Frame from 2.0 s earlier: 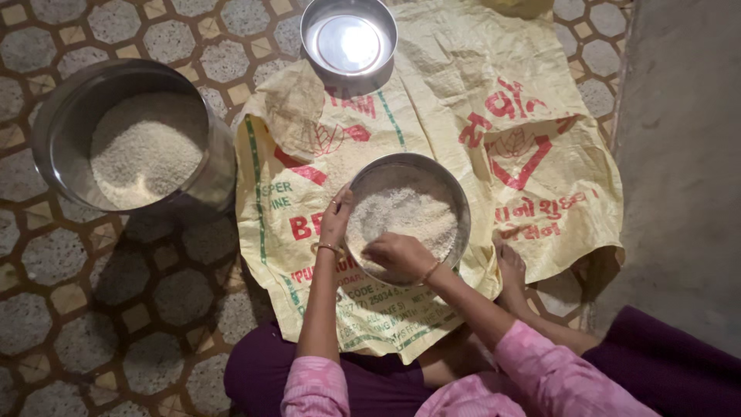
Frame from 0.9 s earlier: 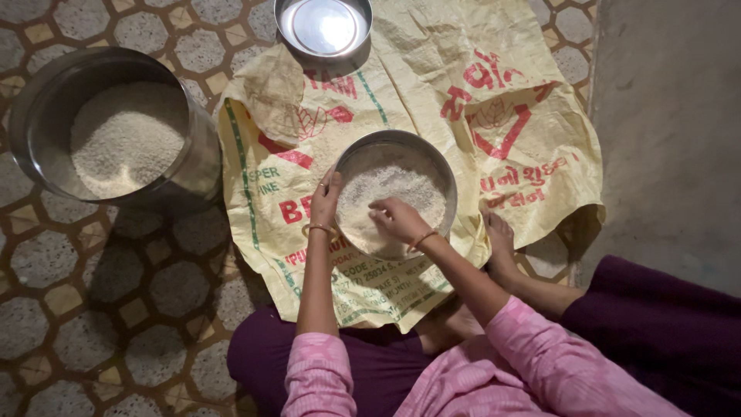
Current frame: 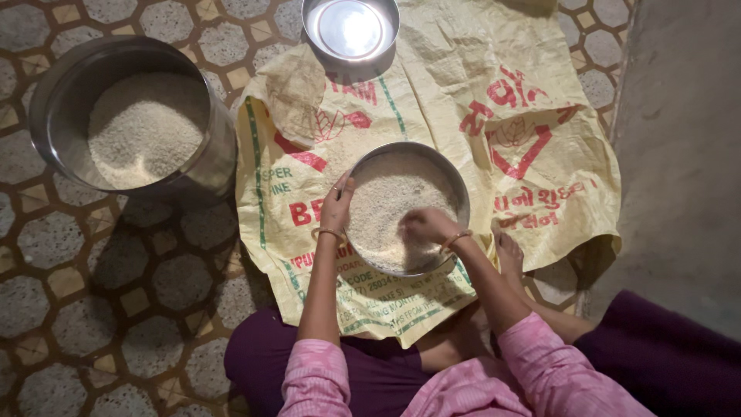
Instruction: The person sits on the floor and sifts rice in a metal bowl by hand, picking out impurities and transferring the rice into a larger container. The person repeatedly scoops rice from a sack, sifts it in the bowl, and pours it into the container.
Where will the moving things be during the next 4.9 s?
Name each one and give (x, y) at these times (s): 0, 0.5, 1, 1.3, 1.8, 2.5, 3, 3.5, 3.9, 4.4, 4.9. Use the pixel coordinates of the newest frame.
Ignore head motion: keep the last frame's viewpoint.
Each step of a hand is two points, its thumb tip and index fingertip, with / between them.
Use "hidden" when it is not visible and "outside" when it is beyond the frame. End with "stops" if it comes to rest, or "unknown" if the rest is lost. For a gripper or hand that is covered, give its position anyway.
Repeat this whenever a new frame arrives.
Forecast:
right hand: (403, 227)/(399, 226) (424, 185)/(416, 185) (419, 187)/(409, 187) (406, 201)/(401, 210) (382, 239)/(385, 239) (386, 240)/(389, 237) (380, 243)/(385, 244) (378, 250)/(382, 246) (377, 249)/(383, 246) (514, 165)/(520, 162) (431, 248)/(428, 248)

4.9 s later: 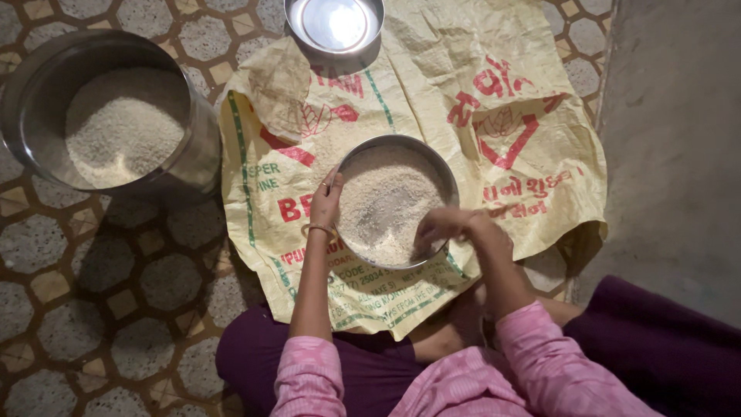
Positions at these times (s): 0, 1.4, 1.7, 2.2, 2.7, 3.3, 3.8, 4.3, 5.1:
right hand: (419, 243)/(417, 243) (401, 188)/(396, 169) (370, 220)/(356, 213) (399, 177)/(390, 174) (411, 164)/(404, 160) (404, 158)/(398, 159) (381, 185)/(372, 184) (364, 231)/(367, 237) (381, 217)/(381, 221)

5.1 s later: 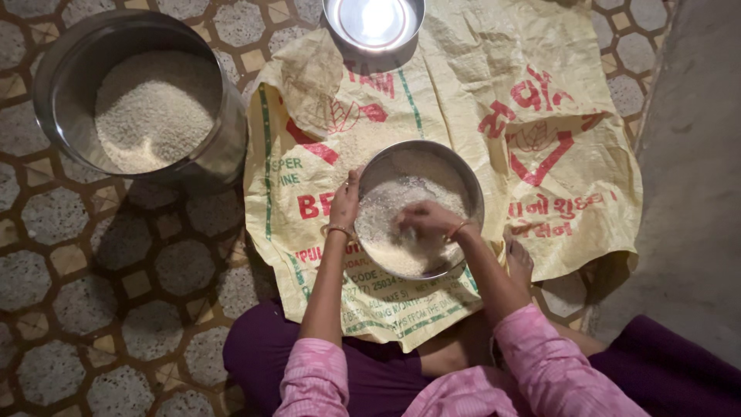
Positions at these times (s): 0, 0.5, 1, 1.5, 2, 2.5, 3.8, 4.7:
round metal sieve: (418, 210) (419, 211) (419, 208) (419, 207) (421, 207) (416, 206) (387, 180) (434, 181)
left hand: (352, 172)/(362, 170) (355, 172)/(365, 169) (355, 170)/(364, 170) (355, 169)/(364, 169) (356, 169)/(365, 167) (367, 174)/(364, 166) (332, 173)/(336, 172) (390, 182)/(380, 170)
right hand: (400, 225)/(399, 228) (399, 212)/(389, 216) (444, 180)/(438, 176) (461, 167)/(457, 165) (371, 235)/(383, 245) (407, 227)/(402, 210) (463, 175)/(458, 172) (499, 171)/(484, 173)

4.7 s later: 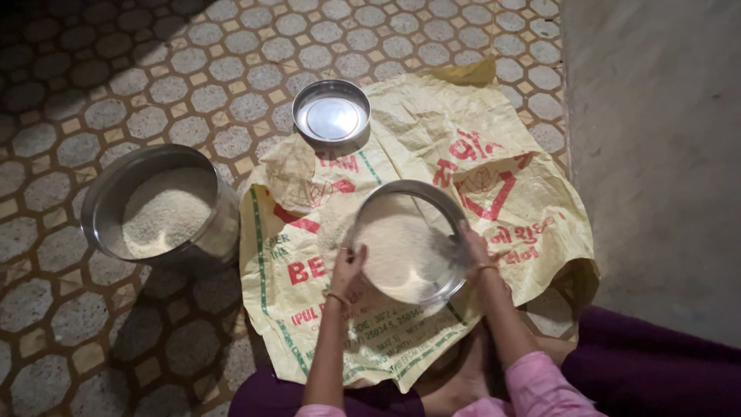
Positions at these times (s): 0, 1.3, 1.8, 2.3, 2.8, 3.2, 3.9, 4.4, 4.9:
round metal sieve: (409, 242) (388, 288) (388, 288) (388, 288) (383, 264) stops
left hand: (366, 246)/(358, 239) outside unknown
right hand: (455, 222)/(448, 227) (672, 345)/(619, 281) (411, 345)/(357, 281) (474, 358)/(422, 321) (423, 222)/(419, 216) (389, 264)/(394, 256) (353, 260)/(355, 235) (393, 246)/(387, 242) (364, 281)/(359, 279)

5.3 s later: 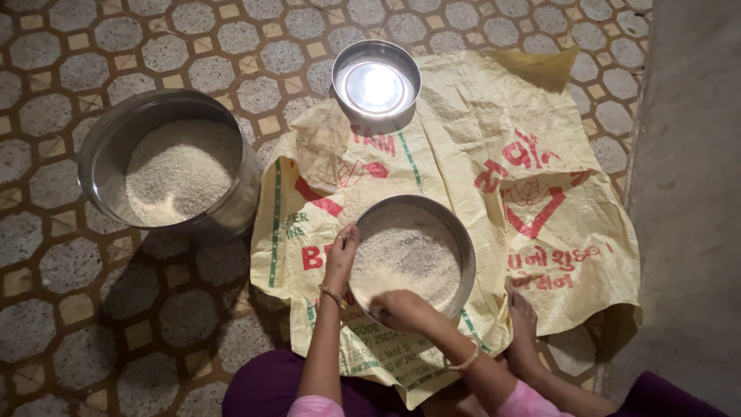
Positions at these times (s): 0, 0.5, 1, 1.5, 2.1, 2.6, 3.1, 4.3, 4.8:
round metal sieve: (410, 263) (411, 261) (409, 259) (411, 259) (410, 259) (410, 257) (411, 243) (169, 39) (56, 199)
left hand: (354, 229)/(354, 224) (354, 228)/(354, 223) (355, 226)/(354, 222) (357, 225)/(355, 221) (357, 225)/(355, 219) (357, 223)/(355, 218) (353, 221)/(350, 215) (338, 219)/(362, 210) (339, 218)/(360, 216)
right hand: (374, 312)/(374, 312) (417, 243)/(420, 222) (419, 241)/(423, 224) (418, 246)/(412, 232) (415, 246)/(413, 239) (417, 250)/(415, 250) (473, 220)/(484, 204) (247, 114)/(286, 71) (214, 201)/(183, 167)

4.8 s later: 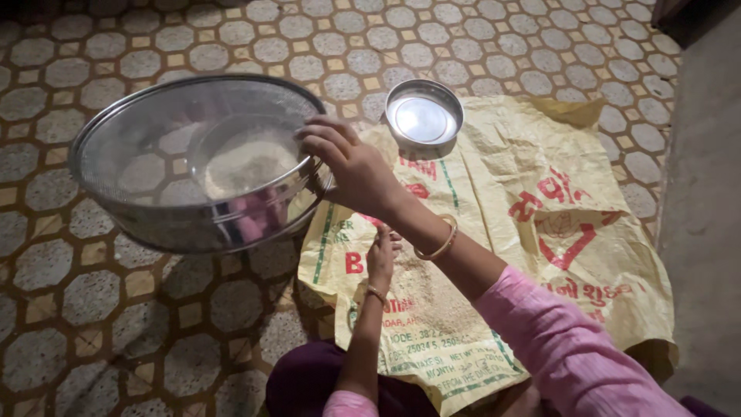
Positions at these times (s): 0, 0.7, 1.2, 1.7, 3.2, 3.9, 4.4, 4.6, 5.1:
round metal sieve: (203, 160) (410, 186) (399, 187) (396, 190) (399, 186) (402, 193) (462, 198) stops
left hand: (379, 226)/(396, 229) (384, 231)/(392, 228) (378, 241)/(383, 240) (376, 243)/(382, 241) (381, 238)/(385, 236) (384, 241)/(391, 242) (403, 234)/(396, 236) (423, 255)/(411, 245) (424, 274)/(433, 269)
right hand: (308, 175)/(304, 139) (455, 236)/(451, 225) (452, 274)/(466, 247) (454, 238)/(459, 210) (444, 213)/(439, 196) (458, 249)/(455, 230) (460, 276)/(462, 269) (460, 276)/(465, 271) (463, 270)/(447, 264)

